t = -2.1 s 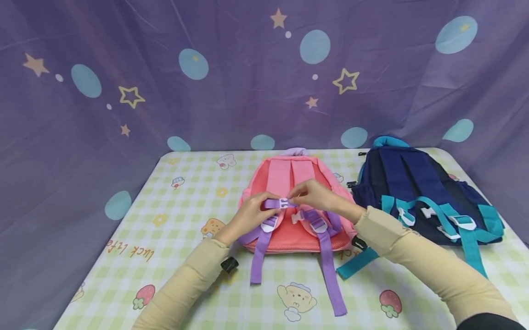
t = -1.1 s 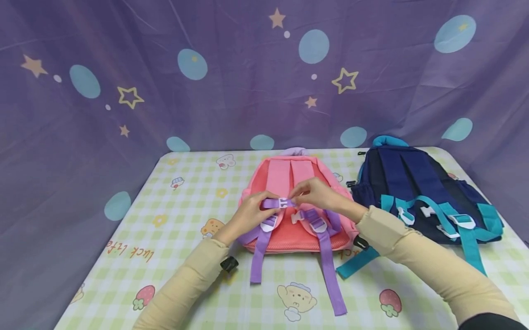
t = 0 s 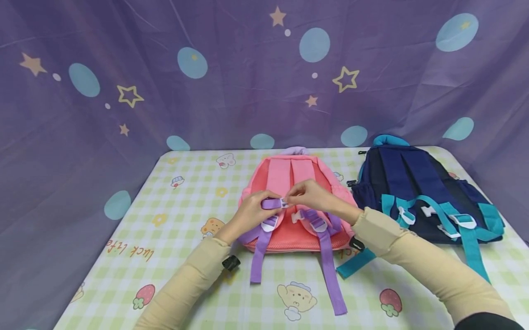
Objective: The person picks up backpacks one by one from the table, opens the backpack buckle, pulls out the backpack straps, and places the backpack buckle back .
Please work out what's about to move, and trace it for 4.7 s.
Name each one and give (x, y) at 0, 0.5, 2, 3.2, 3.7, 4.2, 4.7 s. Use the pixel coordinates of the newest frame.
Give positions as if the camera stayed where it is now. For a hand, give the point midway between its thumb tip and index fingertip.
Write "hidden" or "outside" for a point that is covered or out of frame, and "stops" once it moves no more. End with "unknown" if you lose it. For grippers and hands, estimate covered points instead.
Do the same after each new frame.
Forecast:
white plastic buckle clip: (283, 203) (284, 203) (287, 205) (290, 208) stops
purple chest strap of pink backpack: (274, 204) (274, 204) (281, 207) (286, 219) (289, 222) (289, 225) (288, 227)
left hand: (275, 204) (276, 204) (275, 208) (278, 219) (278, 215) (273, 205) (276, 208)
right hand: (279, 200) (279, 202) (285, 202) (286, 204) (287, 206) stops

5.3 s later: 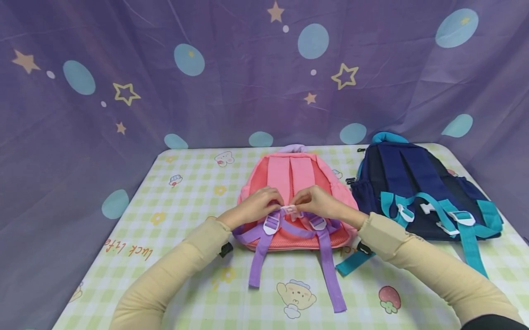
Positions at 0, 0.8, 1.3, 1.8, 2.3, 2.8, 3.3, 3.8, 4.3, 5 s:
white plastic buckle clip: (289, 210) (292, 211) (291, 212) (295, 217) (299, 217) (298, 221) (298, 223) (299, 224) stops
left hand: (275, 206) (276, 207) (276, 207) (276, 208) (284, 214) (285, 218) (282, 211) (279, 208) (277, 206) (272, 203)
right hand: (286, 208) (288, 209) (289, 211) (293, 217) (297, 218) (296, 219) (295, 222) stops

